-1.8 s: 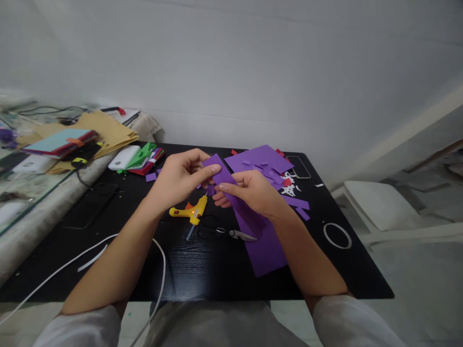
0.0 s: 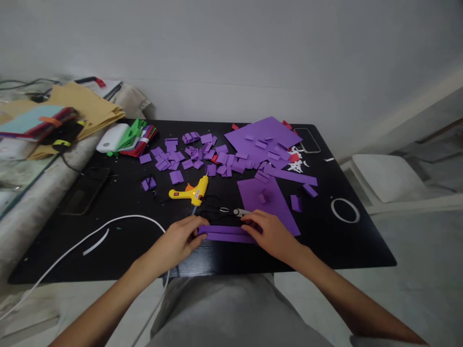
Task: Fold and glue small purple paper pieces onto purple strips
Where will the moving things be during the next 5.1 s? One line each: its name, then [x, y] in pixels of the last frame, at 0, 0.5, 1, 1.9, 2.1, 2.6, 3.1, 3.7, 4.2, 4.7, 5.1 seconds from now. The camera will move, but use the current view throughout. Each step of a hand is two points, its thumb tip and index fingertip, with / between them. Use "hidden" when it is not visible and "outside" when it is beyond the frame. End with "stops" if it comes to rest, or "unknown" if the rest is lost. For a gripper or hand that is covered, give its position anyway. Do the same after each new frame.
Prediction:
long purple paper strip: [227, 233] [226, 235] [232, 234] [225, 226] stops
left hand: [206, 233]/[210, 227] [206, 222]/[211, 219] [221, 244]/[229, 239] [205, 239]/[219, 232] [205, 239]/[219, 232] [209, 243]/[220, 232] [208, 247]/[220, 235] [218, 237]/[227, 231] [218, 242]/[233, 229] [206, 244]/[217, 227] [191, 246]/[205, 229]
right hand: [244, 225]/[239, 222] [245, 211]/[237, 205] [245, 240]/[235, 240] [239, 235]/[231, 233] [239, 235]/[230, 233] [238, 236]/[230, 233] [246, 242]/[235, 232] [245, 237]/[239, 232] [241, 246]/[239, 231] [243, 249]/[240, 231] [233, 248]/[233, 228]

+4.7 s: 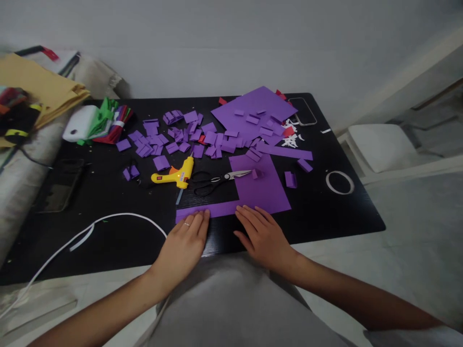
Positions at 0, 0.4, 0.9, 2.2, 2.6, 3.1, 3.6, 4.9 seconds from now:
long purple paper strip: [215, 210] [215, 210] [216, 210] [210, 211] [216, 210] [216, 210] [224, 211] [211, 214]
left hand: [200, 228]/[210, 211] [184, 232]/[198, 214] [186, 232]/[198, 213] [186, 228]/[188, 216] [187, 228]/[188, 216] [186, 227]/[187, 216] [220, 213]/[219, 216] [174, 216]/[164, 224]
right hand: [237, 229]/[234, 213] [228, 230]/[227, 210] [239, 228]/[242, 205] [214, 208]/[221, 215] [242, 203]/[249, 215] [256, 199]/[265, 215] [232, 210]/[231, 213] [232, 215]/[223, 214]

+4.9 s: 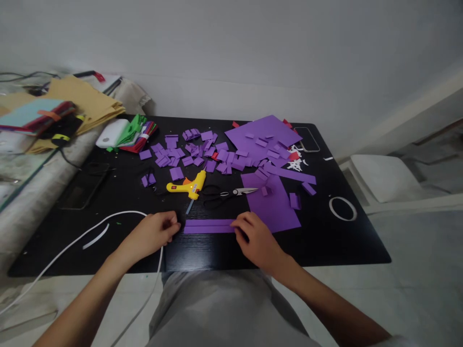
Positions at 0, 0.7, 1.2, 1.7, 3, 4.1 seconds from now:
long purple paper strip: [218, 227] [225, 251] [231, 266] [223, 156] [208, 164] [204, 166]
left hand: [182, 224]/[173, 231] [196, 200]/[187, 210] [215, 172]/[206, 180] [223, 119]/[221, 122] [235, 134]/[229, 143] [226, 133]/[224, 143]
right hand: [237, 229]/[229, 228] [239, 267]/[236, 263] [249, 258]/[243, 260] [220, 159]/[228, 155] [232, 124]/[234, 125] [229, 127]/[229, 122]

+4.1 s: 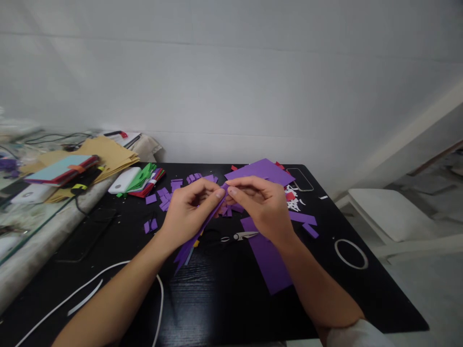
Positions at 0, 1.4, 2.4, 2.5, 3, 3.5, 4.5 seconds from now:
long purple paper strip: [205, 223] [200, 223] [201, 226] [200, 227] [204, 224] [209, 218] [210, 207]
right hand: [226, 190]/[227, 185] [223, 201]/[224, 197] [223, 198]/[226, 200] [224, 198]/[226, 200] [224, 197]/[226, 201] [234, 186]/[237, 190] [226, 191]/[230, 191]

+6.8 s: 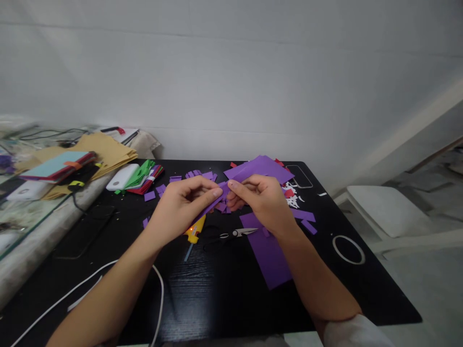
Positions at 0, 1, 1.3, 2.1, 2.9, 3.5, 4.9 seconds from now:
long purple paper strip: [222, 192] [220, 191] [221, 189] [228, 189] [238, 179] [247, 178] [259, 170]
right hand: [223, 183]/[230, 193] [220, 190]/[224, 190] [221, 187]/[225, 185] [232, 177]/[234, 180] [223, 184]/[225, 188] [226, 181]/[229, 186] [229, 178]/[229, 191]

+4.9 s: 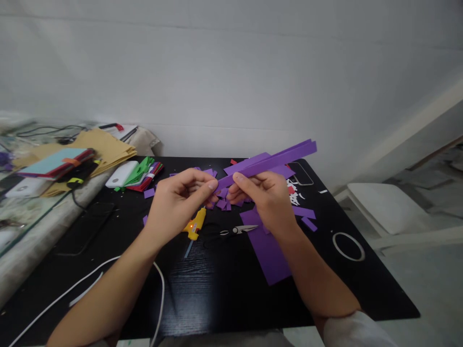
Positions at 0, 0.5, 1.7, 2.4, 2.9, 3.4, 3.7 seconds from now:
long purple paper strip: [260, 166] [266, 168] [265, 168] [268, 167] [252, 171] [241, 177] [257, 168]
right hand: [230, 174]/[230, 187] [224, 179]/[223, 191] [220, 181]/[222, 193] [226, 178]/[228, 187] [239, 170]/[239, 177] [246, 166]/[247, 174] [281, 148]/[283, 162]

